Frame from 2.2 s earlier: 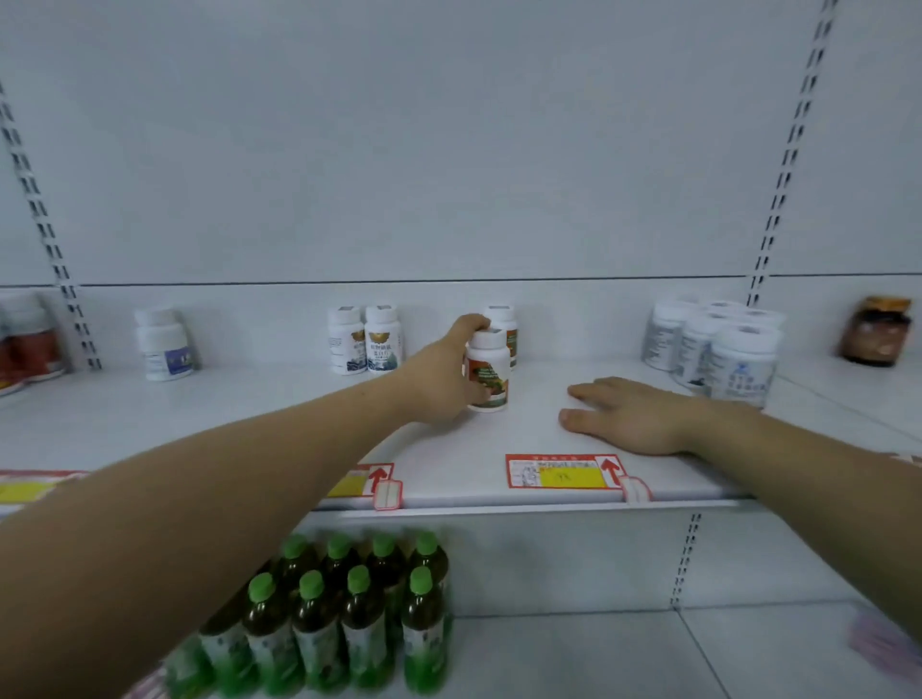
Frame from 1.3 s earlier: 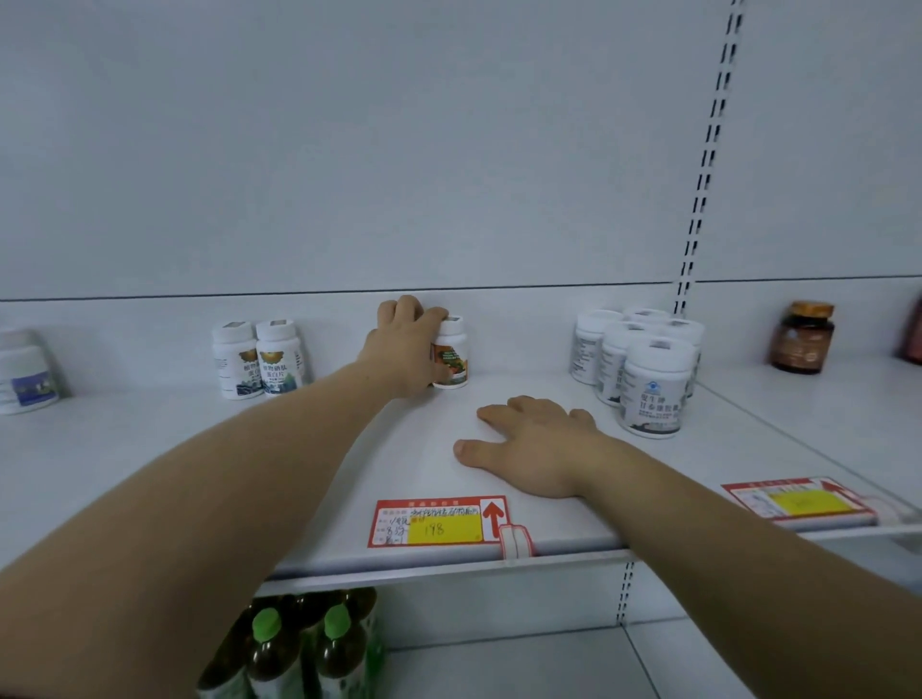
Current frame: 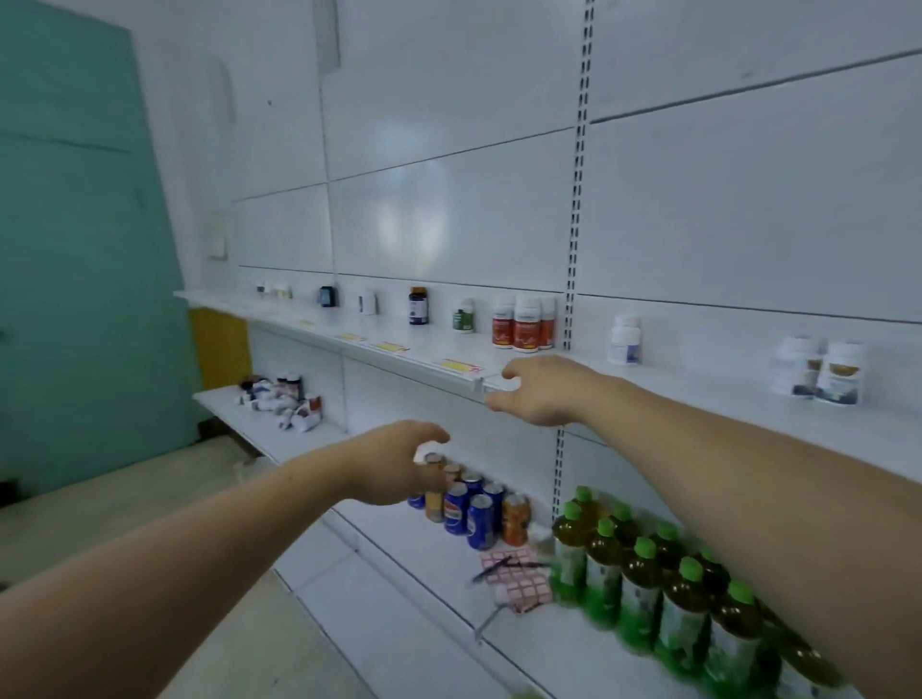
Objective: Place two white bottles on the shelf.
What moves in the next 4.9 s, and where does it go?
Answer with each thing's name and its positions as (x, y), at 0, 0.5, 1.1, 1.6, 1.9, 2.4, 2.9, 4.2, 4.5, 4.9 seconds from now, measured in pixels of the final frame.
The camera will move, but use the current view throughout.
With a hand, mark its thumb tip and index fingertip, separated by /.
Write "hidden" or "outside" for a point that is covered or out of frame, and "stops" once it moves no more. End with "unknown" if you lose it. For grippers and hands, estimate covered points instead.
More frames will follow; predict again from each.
white bottle with dark green picture label: hidden hidden hidden (286, 400) (286, 400) (286, 400) (288, 402) (212, 339) (197, 329) (177, 312)
white bottle with blue stripe label: hidden hidden (286, 419) (286, 419) (286, 419) (286, 419) (283, 422) (225, 351) (214, 343) (211, 332)
left hand: (453, 474)/(453, 429) (287, 482)/(285, 454) (247, 419)/(245, 411) (224, 411)/(228, 407) (234, 407)/(239, 405) (252, 407)/(261, 405) (285, 407)/(295, 399) (214, 332)/(223, 328) (196, 321)/(211, 320) (179, 305)/(188, 304)
right hand: (479, 395)/(501, 369) (287, 421)/(309, 402) (260, 397)/(277, 392) (247, 395)/(266, 395) (262, 394)/(277, 400) (273, 401)/(290, 402) (275, 420)/(288, 418) (224, 332)/(229, 337) (210, 326)/(219, 329) (209, 317)/(215, 315)

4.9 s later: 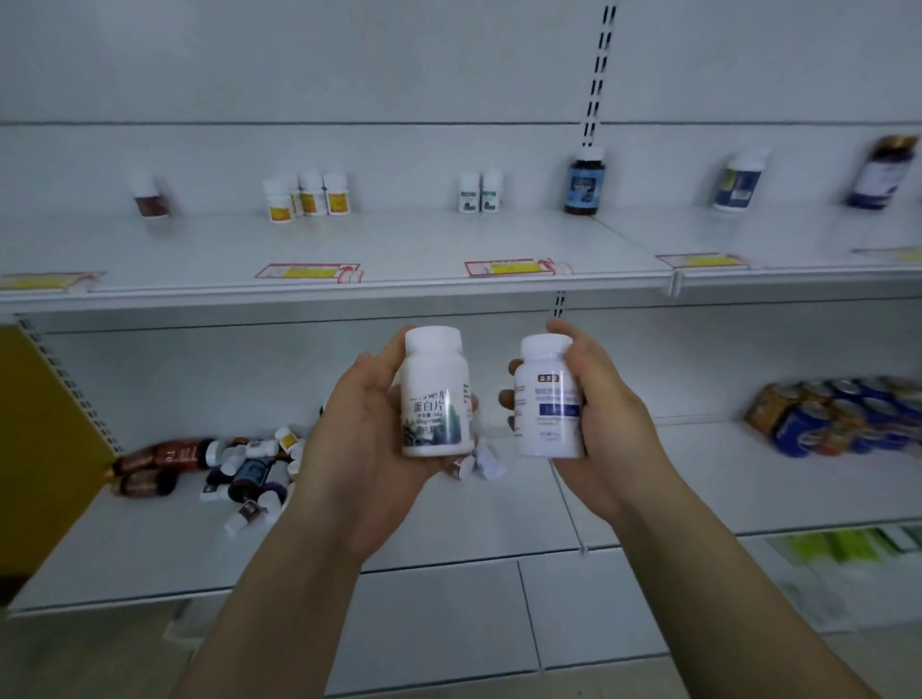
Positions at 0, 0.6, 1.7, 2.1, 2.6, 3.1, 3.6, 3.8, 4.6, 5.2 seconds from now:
white bottle with dark green picture label: (436, 392) outside outside outside outside outside outside outside outside outside
white bottle with blue stripe label: (549, 396) outside outside outside outside outside outside outside outside outside
left hand: (382, 360)/(441, 335) outside outside outside outside outside outside outside outside outside
right hand: (563, 350)/(540, 335) outside outside outside outside outside outside outside outside outside

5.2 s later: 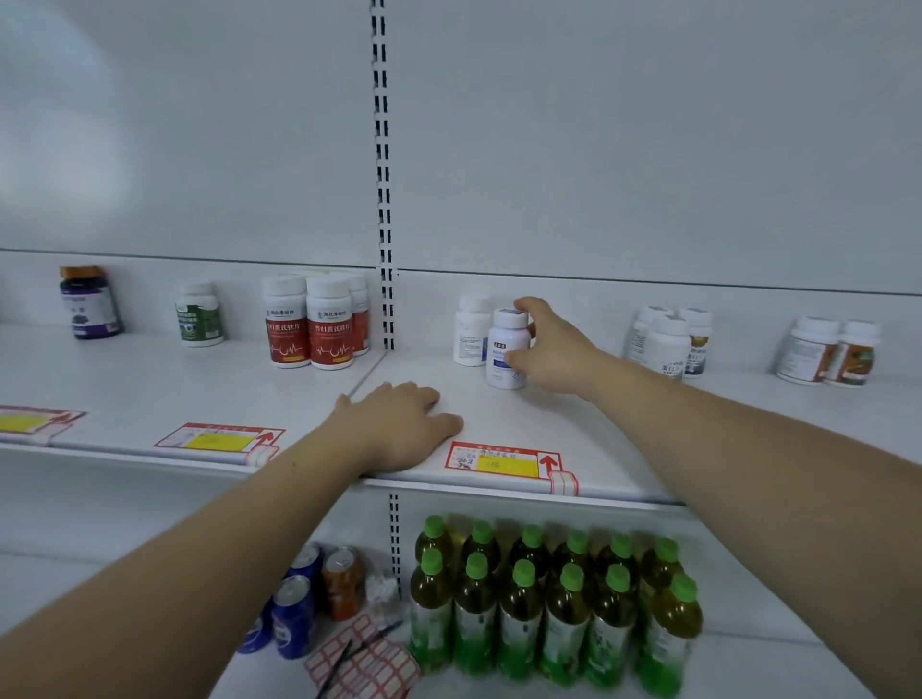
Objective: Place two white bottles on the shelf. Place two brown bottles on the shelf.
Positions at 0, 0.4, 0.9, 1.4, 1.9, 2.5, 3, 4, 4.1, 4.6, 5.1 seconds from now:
white bottle with blue stripe label: (507, 347) (504, 335) (501, 332) (475, 340) stops
left hand: (461, 411)/(439, 390) (461, 411)/(440, 385) (461, 411)/(439, 387) (375, 382)/(359, 347) outside outside outside outside outside outside outside
right hand: (511, 351)/(513, 302) (510, 337)/(515, 296) (504, 335)/(511, 288) (389, 314)/(404, 271) outside outside outside outside outside outside outside

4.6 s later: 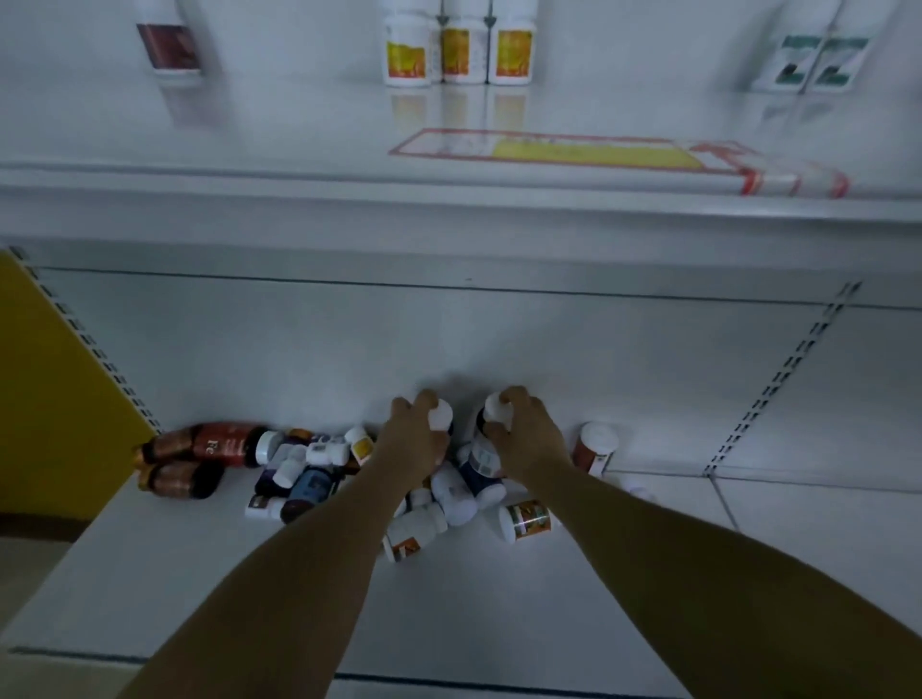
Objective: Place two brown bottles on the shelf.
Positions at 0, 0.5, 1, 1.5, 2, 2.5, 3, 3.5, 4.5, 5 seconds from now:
brown bottle with pink label and white cap: (436, 428) (400, 505) outside hidden hidden hidden hidden hidden hidden hidden
brown bottle with pink label and white cap: (494, 424) (513, 532) hidden hidden hidden hidden hidden hidden hidden hidden
left hand: (442, 431)/(434, 396) (334, 459)/(354, 439) unknown
right hand: (491, 418)/(501, 396) (540, 472)/(570, 444) unknown

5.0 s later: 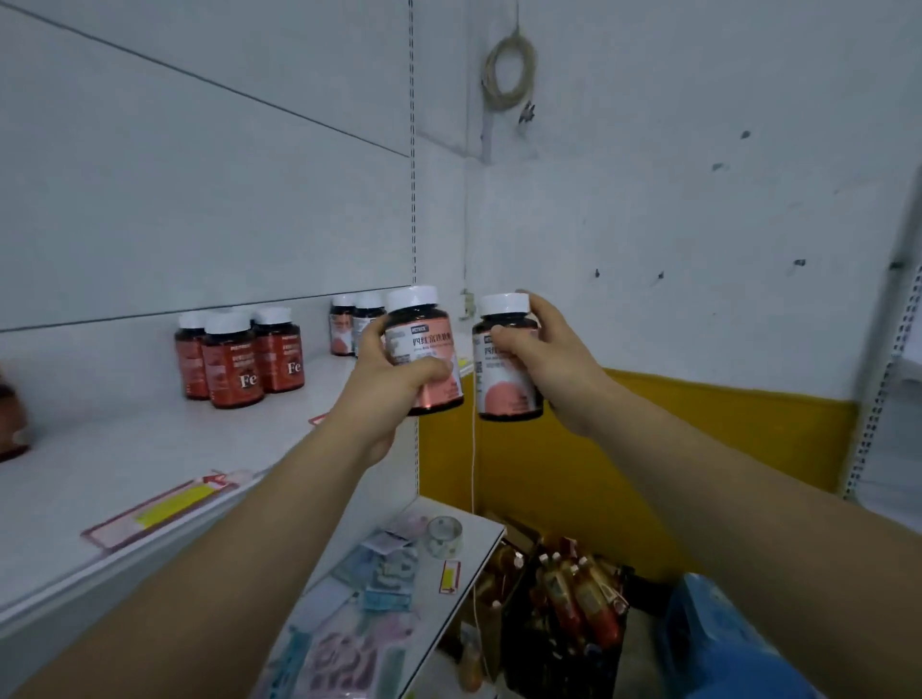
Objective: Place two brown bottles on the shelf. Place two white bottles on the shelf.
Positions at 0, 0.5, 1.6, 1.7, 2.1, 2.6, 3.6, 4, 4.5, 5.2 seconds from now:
brown bottle with pink label and white cap: (424, 350) (418, 333) (421, 325) (420, 325) (413, 326) (421, 321) hidden hidden hidden hidden
brown bottle with pink label and white cap: (507, 357) (449, 316) (425, 314) (418, 315) (417, 316) (416, 319) hidden hidden hidden hidden
left hand: (447, 373)/(405, 314) (430, 347)/(399, 313) (415, 341)/(388, 308) (412, 341)/(387, 311) (408, 347)/(375, 308) (401, 333)/(354, 293) unknown
right hand: (486, 331)/(501, 299) (430, 307)/(435, 280) (400, 325)/(387, 300) (396, 325)/(382, 300) (394, 317)/(384, 297) (382, 267)/(366, 252) unknown

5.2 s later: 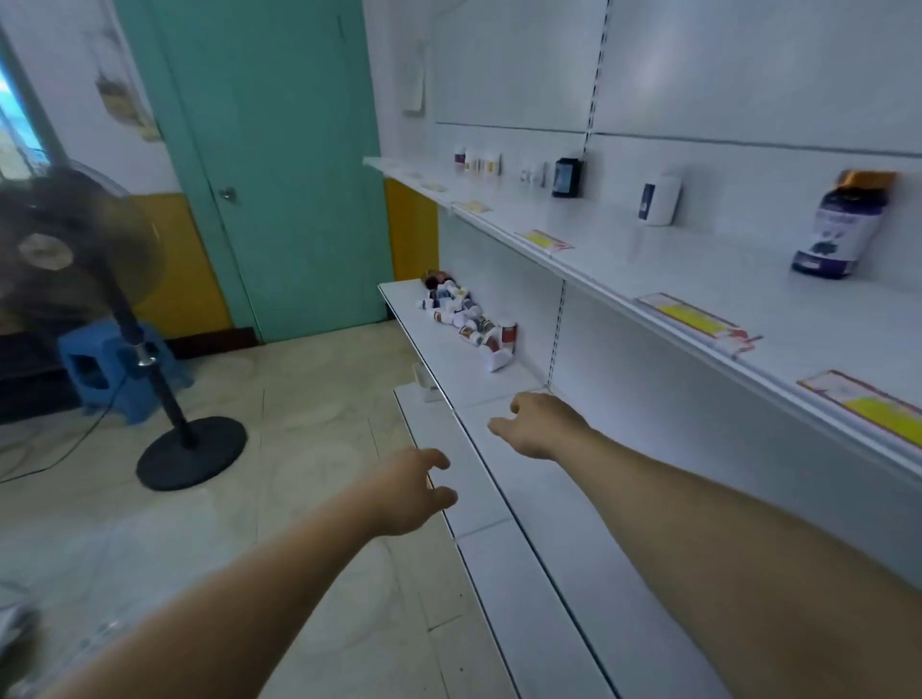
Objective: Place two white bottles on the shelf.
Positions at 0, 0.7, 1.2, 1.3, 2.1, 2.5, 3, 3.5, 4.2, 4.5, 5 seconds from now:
white bottle with orange and green label: hidden (466, 328) (466, 328) (472, 332) (377, 231) (342, 194) (322, 165) (332, 142) (391, 173) (431, 216) outside
white bottle with blue stripe label: (498, 359) (498, 359) (498, 359) (495, 362) (392, 248) (371, 220) (372, 187) (384, 160) (441, 183) (456, 257) hidden
left hand: (456, 487)/(447, 456) (418, 339)/(422, 335) (461, 335)/(472, 322) (469, 340)/(482, 323) (379, 236)/(392, 224) (340, 201)/(361, 185) (316, 180)/(345, 148) (330, 146)/(352, 131) (392, 185)/(406, 146) (421, 242)/(453, 177) outside
right hand: (487, 418)/(513, 406) (450, 336)/(474, 339) (468, 360)/(492, 353) (474, 362)/(491, 360) (384, 236)/(379, 229) (339, 198)/(366, 201) (337, 169)/(350, 146) (358, 142)/(358, 128) (408, 156)/(420, 139) (413, 199)/(432, 171) unknown

